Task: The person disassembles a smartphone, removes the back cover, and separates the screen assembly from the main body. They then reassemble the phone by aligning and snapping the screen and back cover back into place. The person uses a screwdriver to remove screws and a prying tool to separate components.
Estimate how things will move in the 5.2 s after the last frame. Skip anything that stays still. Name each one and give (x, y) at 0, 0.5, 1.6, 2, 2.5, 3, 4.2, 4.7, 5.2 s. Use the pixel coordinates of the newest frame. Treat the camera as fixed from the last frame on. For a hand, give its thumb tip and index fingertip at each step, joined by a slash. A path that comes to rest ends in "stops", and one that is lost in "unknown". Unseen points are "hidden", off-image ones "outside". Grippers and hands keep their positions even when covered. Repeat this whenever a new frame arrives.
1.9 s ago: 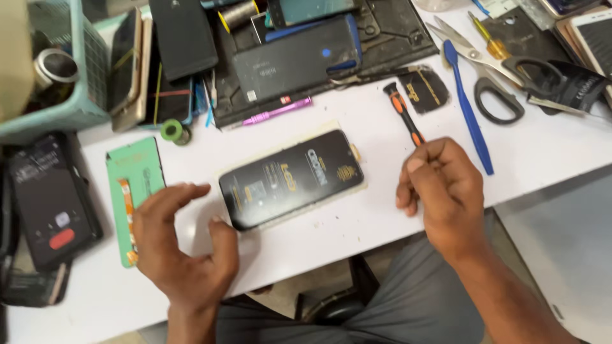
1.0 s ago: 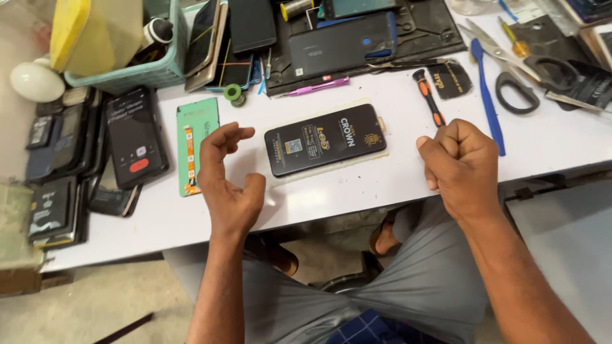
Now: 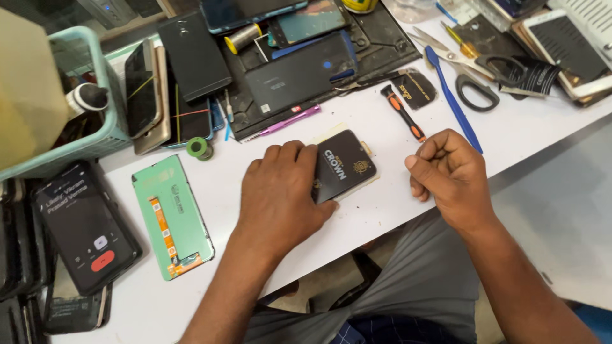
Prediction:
realme smartphone body with screen and battery: (323, 175) (324, 179) (310, 152) (295, 146) (294, 153) (288, 163) (286, 169) (285, 175) (289, 176)
purple phone back housing with metal plate: hidden hidden (313, 152) (298, 147) (298, 152) (294, 160) (298, 163) stops
left hand: (328, 207)/(312, 152) (328, 213)/(315, 158) (317, 142)/(301, 134) (302, 149)/(290, 141) (308, 176)/(288, 144) (295, 169)/(283, 148) (288, 171)/(285, 153) (280, 175)/(285, 156) (285, 176)/(285, 156)
right hand: (411, 158)/(424, 157) (409, 176)/(421, 176) (324, 207)/(319, 180) (321, 214)/(319, 183) (329, 216)/(319, 184) (339, 223)/(321, 182) (338, 219)/(326, 183) (344, 215)/(333, 187) (352, 217)/(345, 192)

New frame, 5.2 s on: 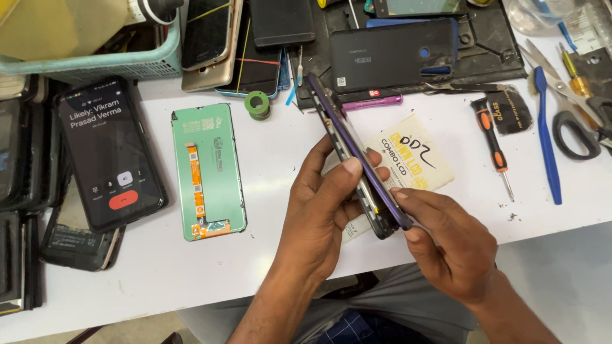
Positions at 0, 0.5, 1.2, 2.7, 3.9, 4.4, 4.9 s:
realme smartphone body with screen and battery: (350, 162) (375, 168) (378, 166) (363, 168) (363, 150) (363, 154) (351, 158)
purple phone back housing with metal plate: (361, 154) (386, 164) (394, 165) (394, 155) (377, 140) (389, 132) (383, 137)
left hand: (352, 163)/(343, 136) (387, 185)/(352, 130) (392, 186)/(361, 133) (369, 179)/(358, 136) (374, 169)/(347, 119) (369, 164)/(345, 122) (358, 168)/(343, 127)
right hand: (404, 226)/(402, 196) (408, 173)/(409, 96) (385, 150)/(358, 71) (388, 89)/(363, 77) (401, 196)/(397, 163) (422, 173)/(409, 152) (427, 176)/(398, 158)

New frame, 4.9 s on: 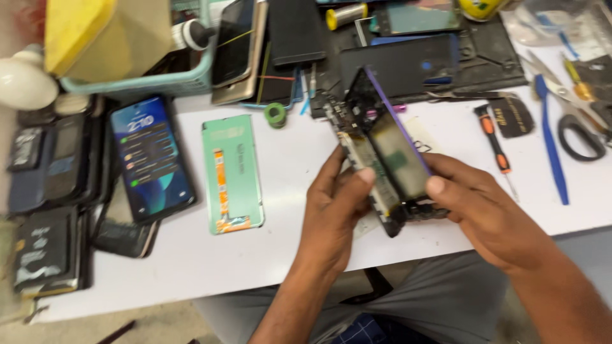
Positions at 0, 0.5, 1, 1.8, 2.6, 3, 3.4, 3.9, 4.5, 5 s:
realme smartphone body with screen and battery: (363, 167) (360, 168) (355, 169) (350, 170) (353, 176) (349, 178) (351, 183) stops
purple phone back housing with metal plate: (394, 147) (398, 142) (397, 140) (429, 134) (427, 143) (414, 145) (409, 147) (415, 147) stops
left hand: (369, 175)/(357, 139) (349, 173)/(361, 147) (336, 174)/(354, 149) (354, 193)/(349, 156) (356, 200)/(352, 161) (349, 202)/(345, 166) (350, 207)/(347, 168) (358, 215)/(352, 171) (356, 215)/(351, 173) (355, 216)/(347, 173)
right hand: (437, 184)/(410, 168) (430, 184)/(401, 165) (428, 193)/(401, 165) (483, 178)/(423, 164) (470, 157)/(434, 153) (446, 168)/(430, 158) (437, 177)/(439, 151) (457, 176)/(463, 150) (415, 242)/(403, 236) (409, 248)/(400, 238)

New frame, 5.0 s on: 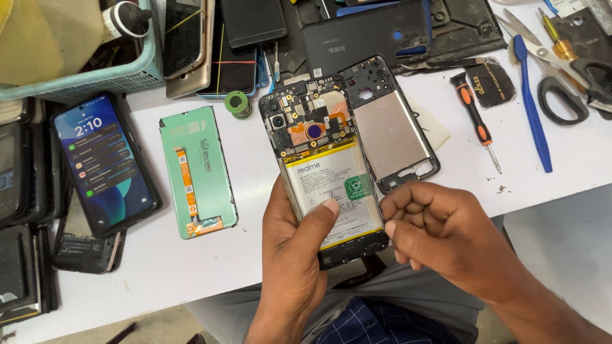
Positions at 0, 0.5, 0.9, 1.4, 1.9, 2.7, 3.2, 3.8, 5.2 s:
realme smartphone body with screen and battery: (323, 173) (320, 171) (323, 172) (367, 200) (379, 202) (373, 216) (373, 216) (361, 202) (356, 192)
left hand: (331, 205)/(321, 159) (331, 207)/(317, 165) (334, 210)/(321, 166) (366, 247)/(358, 192) (370, 256)/(359, 204) (369, 257)/(366, 196) (367, 250)/(370, 196) (358, 232)/(362, 185) (359, 225)/(352, 181)
right hand: (392, 231)/(382, 222) (388, 228)/(378, 223) (389, 233)/(379, 224) (429, 139)/(407, 118) (440, 148)/(421, 134) (438, 148)/(415, 130) (431, 158)/(406, 127) (421, 179)/(399, 153) (397, 233)/(384, 221)

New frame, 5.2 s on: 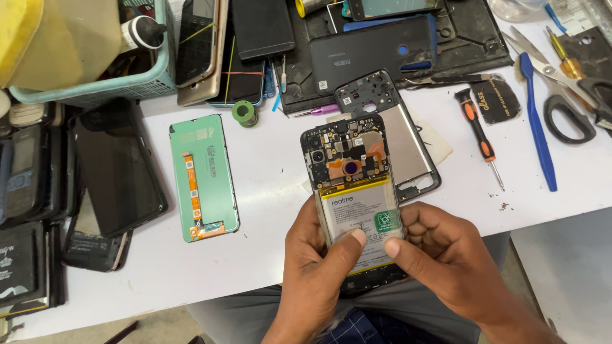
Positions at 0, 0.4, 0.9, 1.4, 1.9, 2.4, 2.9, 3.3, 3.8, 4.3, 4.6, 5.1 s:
realme smartphone body with screen and battery: (355, 203) (353, 205) (302, 199) (308, 199) (310, 201) (309, 200) (316, 196) (319, 195) (327, 195) (332, 189) stops
purple phone back housing with metal plate: (392, 137) (392, 137) (392, 137) (391, 134) (398, 132) (412, 127) (418, 121) (425, 124) (441, 130) (444, 126) (422, 133) (354, 166)
left hand: (356, 236)/(351, 192) (352, 219)/(355, 197) (301, 217)/(304, 191) (306, 211)/(308, 187) (308, 213)/(310, 189) (307, 214)/(307, 190) (314, 211)/(316, 190) (318, 211)/(317, 188) (327, 209)/(326, 186) (331, 202)/(333, 178) (331, 201)/(335, 175) (314, 189)/(340, 176)
right hand: (395, 245)/(383, 232) (395, 241)/(383, 230) (413, 166)/(439, 134) (407, 157)/(411, 141) (438, 144)/(424, 133) (460, 158)/(402, 132) (482, 129)/(408, 125) (483, 138)/(403, 132) (503, 146)/(418, 132) (503, 149)/(422, 132) (468, 164)/(413, 146) (377, 219)/(384, 162)

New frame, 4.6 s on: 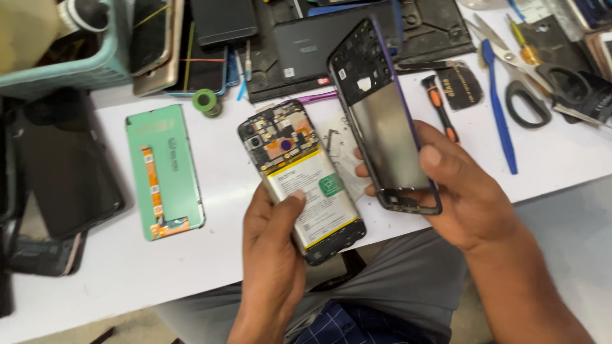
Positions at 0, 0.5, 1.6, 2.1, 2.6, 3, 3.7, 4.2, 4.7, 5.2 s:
realme smartphone body with screen and battery: (301, 182) (303, 183) (300, 179) (293, 186) (290, 186) (291, 187) (292, 185) (290, 186) (288, 188) (279, 202)
purple phone back housing with metal plate: (382, 120) (318, 155) (322, 152) (391, 109) (405, 117) (404, 121) (413, 133) (401, 130) (373, 139) (366, 148)
left hand: (298, 194)/(302, 167) (280, 182)/(307, 168) (265, 184)/(302, 175) (273, 194)/(288, 173) (274, 196)/(287, 178) (273, 195)/(288, 176) (277, 195)/(291, 176) (275, 197)/(288, 176) (278, 199)/(290, 177) (265, 207)/(271, 179)
right hand: (429, 152)/(379, 135) (342, 210)/(349, 152) (341, 201)/(352, 149) (453, 117)/(386, 112) (481, 118)/(394, 122) (473, 116)/(391, 121) (474, 127)/(404, 129) (471, 124)/(394, 128) (450, 137)/(377, 131) (421, 163)/(367, 152)

